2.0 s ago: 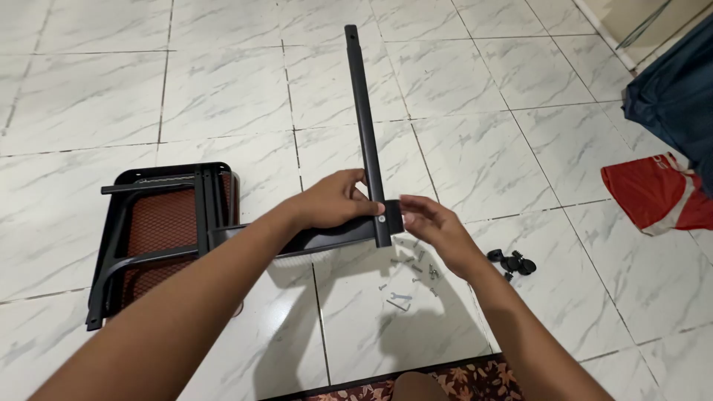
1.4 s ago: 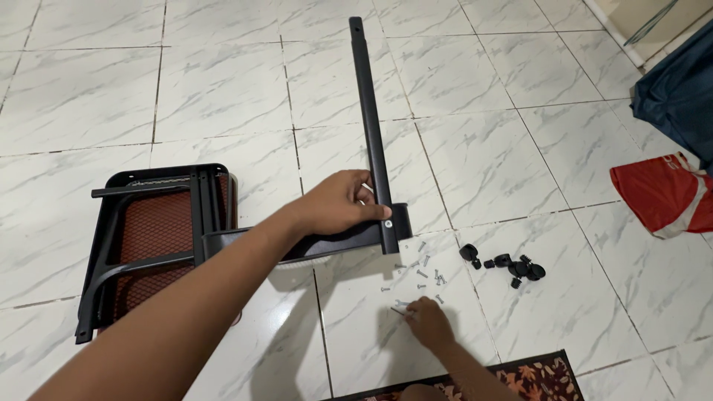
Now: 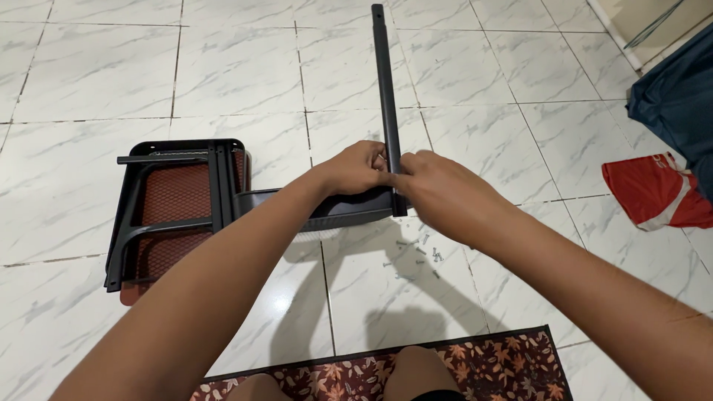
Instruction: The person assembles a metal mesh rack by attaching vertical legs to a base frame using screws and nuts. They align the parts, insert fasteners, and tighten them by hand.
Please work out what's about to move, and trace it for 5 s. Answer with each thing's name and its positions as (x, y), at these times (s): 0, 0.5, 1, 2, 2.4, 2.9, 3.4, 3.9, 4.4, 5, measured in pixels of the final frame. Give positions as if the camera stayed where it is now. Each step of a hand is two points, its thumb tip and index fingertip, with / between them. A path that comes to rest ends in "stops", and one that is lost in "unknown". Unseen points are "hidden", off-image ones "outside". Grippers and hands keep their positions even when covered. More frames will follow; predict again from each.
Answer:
small silver hex key: hidden (401, 191) (403, 187) (408, 185) (410, 179) (411, 183) (413, 182) (418, 185) (413, 185) (409, 181)
right hand: (420, 192)/(395, 184) (407, 203)/(394, 188) (418, 200)/(402, 190) (413, 191)/(403, 180) (410, 182)/(410, 170) (417, 199)/(411, 186) (409, 189)/(399, 176) (422, 192)/(449, 179) (415, 185)/(422, 179) (408, 177)/(431, 187)

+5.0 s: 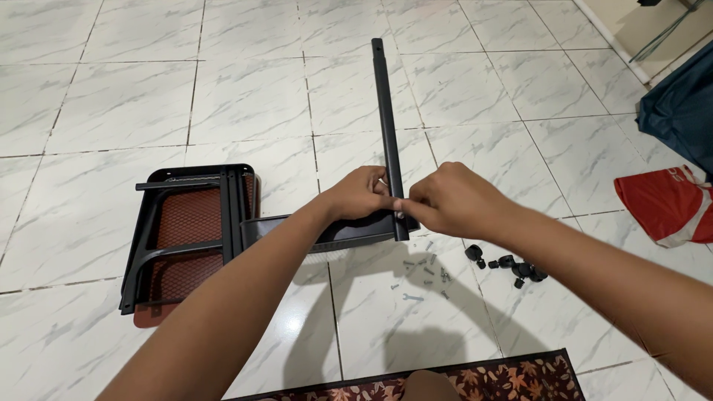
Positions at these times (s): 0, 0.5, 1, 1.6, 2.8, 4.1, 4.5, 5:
black metal mesh tray: (336, 233) (337, 232) (341, 232) (340, 232) (332, 225) (343, 217) (362, 212) (358, 203)
black metal tube leg: (389, 139) (390, 140) (391, 142) (388, 142) (390, 137) (393, 129) (404, 124) (411, 117)
black metal tube leg: hidden hidden hidden hidden hidden (154, 150) (263, 134) (264, 124)
small silver hex key: (402, 209) (424, 196) (417, 306) (417, 307) (413, 303) stops
left hand: (399, 207)/(391, 195) (399, 206)/(392, 197) (399, 186)/(385, 199) (398, 187)/(381, 199) (175, 226)/(173, 230) (240, 225)/(235, 221) (295, 223)/(286, 222) (299, 203)/(290, 201)
right hand: (401, 206)/(425, 215) (437, 183)/(452, 195) (427, 297)/(424, 310) (420, 291)/(428, 312) (403, 204)/(401, 203) (402, 187)/(406, 193) (417, 182)/(417, 186) (420, 177)/(421, 182)

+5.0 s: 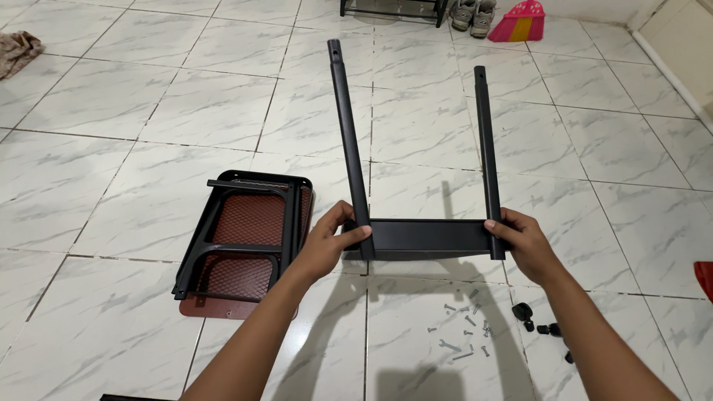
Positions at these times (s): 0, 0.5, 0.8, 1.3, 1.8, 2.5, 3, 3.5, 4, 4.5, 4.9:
black metal mesh tray: (423, 239) (418, 232) (449, 233) (449, 226) (446, 225) (448, 224) (450, 221) (433, 222) (432, 215) (432, 215) (430, 221)
black metal tube leg: (488, 163) (485, 146) (495, 155) (496, 147) (494, 144) (489, 147) (484, 142) (477, 134) stops
black metal tube leg: (351, 150) (348, 151) (356, 152) (374, 159) (355, 172) (361, 164) (364, 157) (359, 151) stops
small silver screw: hidden hidden (503, 232) (510, 222) (510, 219) (512, 216) (507, 209) (502, 194) stops
left hand: (369, 229)/(359, 226) (375, 218)/(368, 214) (378, 225)/(373, 217) (384, 232)/(368, 196) (398, 256)/(395, 199) (399, 255)/(396, 190) (397, 251)/(393, 176) (394, 238)/(387, 169) (396, 232)/(387, 163) stops
right hand: (489, 223)/(489, 229) (445, 230)/(469, 190) (378, 263)/(365, 213) (395, 264)/(375, 219) (401, 261)/(378, 228) (404, 233)/(384, 203) (398, 226)/(392, 201) (485, 272)/(481, 267) (434, 343)/(432, 327) (449, 289)/(447, 283) (390, 208)/(383, 202)

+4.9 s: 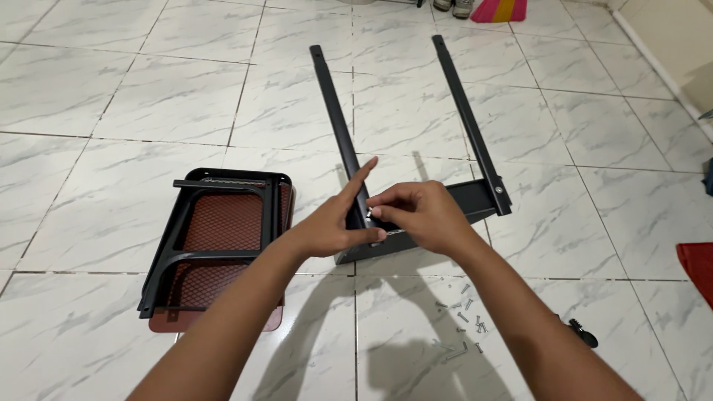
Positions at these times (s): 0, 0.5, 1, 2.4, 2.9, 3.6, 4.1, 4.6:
black metal mesh tray: (421, 221) (433, 213) (436, 218) (431, 221) (431, 220) (425, 219) (427, 224) (427, 215)
small silver screw: (498, 189) (500, 196) (503, 203) (503, 206) (500, 205) (501, 198) (501, 198) (505, 190)
small silver screw: (369, 214) (368, 227) (367, 229) (374, 227) (372, 227) (367, 227) (367, 226) hidden
left hand: (384, 238)/(373, 157) (383, 243)/(375, 162) (382, 250)/(375, 165) (384, 249)/(377, 164) (384, 247)/(375, 163) (384, 246)/(375, 158) (384, 238)/(354, 154) (448, 320)/(449, 307)
right hand: (378, 209)/(370, 202) (376, 229)/(372, 223) (375, 230)/(374, 229) (377, 227)/(379, 229) (378, 224)/(380, 224) (373, 233)/(383, 213) (372, 228)/(389, 221) (367, 223)/(385, 217)

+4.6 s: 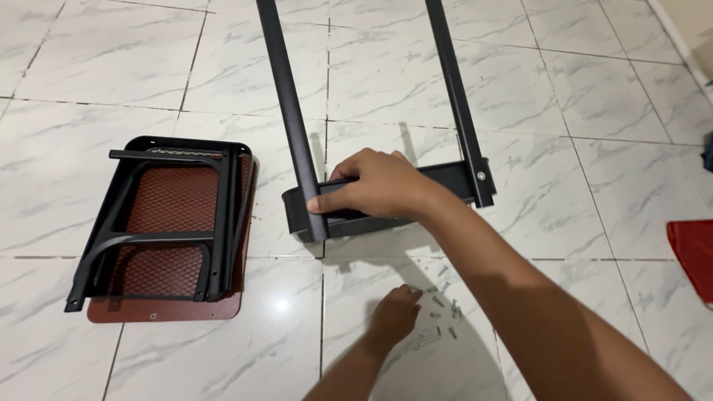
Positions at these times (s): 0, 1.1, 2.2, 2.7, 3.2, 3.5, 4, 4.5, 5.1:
black metal mesh tray: (388, 203) (383, 197) (383, 205) (384, 196) (380, 203) (382, 203) (389, 224) (388, 245) (374, 250)
black metal tube leg: (458, 95) (450, 89) (455, 97) (455, 89) (451, 91) (453, 90) (460, 96) (472, 128) (488, 157)
black metal tube leg: (291, 115) (290, 114) (281, 108) (280, 113) (274, 115) (276, 115) (270, 141) (270, 198) (272, 235)
small silver screw: (480, 175) (475, 171) (476, 181) (480, 178) (476, 181) (479, 181) (488, 204) (494, 250) hidden
small silver screw: hidden hidden (310, 200) (316, 210) (310, 214) (311, 215) (321, 262) hidden hidden
left hand: (418, 307)/(421, 294) (408, 300)/(408, 300) (299, 170)/(301, 176) (322, 191)/(324, 197) (321, 200)/(322, 204) (318, 199)/(322, 202) (325, 241)/(326, 241) (345, 300)/(345, 302) (345, 328)/(343, 337)
right hand: (311, 213)/(341, 203) (309, 205)/(338, 200) (311, 204)/(306, 180) (315, 217)/(308, 187) (311, 223)/(304, 194) (312, 222)/(307, 194) (325, 273)/(315, 239) (352, 337)/(338, 315) (351, 362)/(342, 346)

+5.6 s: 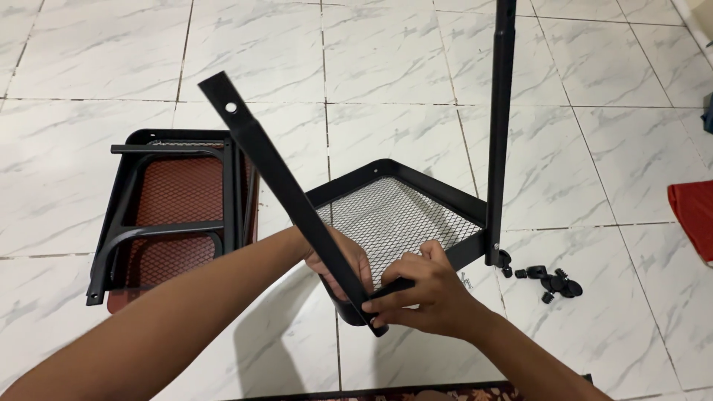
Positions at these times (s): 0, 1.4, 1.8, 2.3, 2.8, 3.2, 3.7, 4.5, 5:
black metal mesh tray: (390, 228) (393, 219) (405, 214) (399, 209) (400, 185) (400, 176) (397, 176) (387, 184) (395, 172)
black metal tube leg: (499, 128) (501, 117) (503, 103) (476, 85) (467, 62) (463, 53) (463, 57) (447, 51) (447, 53)
black metal tube leg: (297, 206) (309, 178) (316, 148) (298, 129) (302, 97) (310, 87) (301, 83) (290, 96) (284, 90)
small silver screw: hidden (500, 236) (506, 221) (501, 197) (491, 163) (489, 152) (486, 157) (483, 147) (481, 141)
small silver screw: hidden hidden (368, 280) (348, 247) (342, 205) (341, 199) (336, 198) (332, 202) (328, 196)
left hand: (364, 292)/(367, 299) (375, 254)/(389, 256) (347, 208)/(371, 209) (364, 279)/(344, 210) (349, 230)/(299, 137) (349, 224)/(337, 141) (348, 222)/(335, 141) (344, 225)/(322, 139) (342, 218)/(320, 131)
right hand: (376, 330)/(367, 315) (374, 314)/(366, 292) (376, 290)/(367, 262) (354, 254)/(347, 225) (345, 212)/(339, 186) (355, 196)/(340, 175) (346, 195)/(336, 173) (433, 168)/(429, 157) (450, 312)/(446, 301)

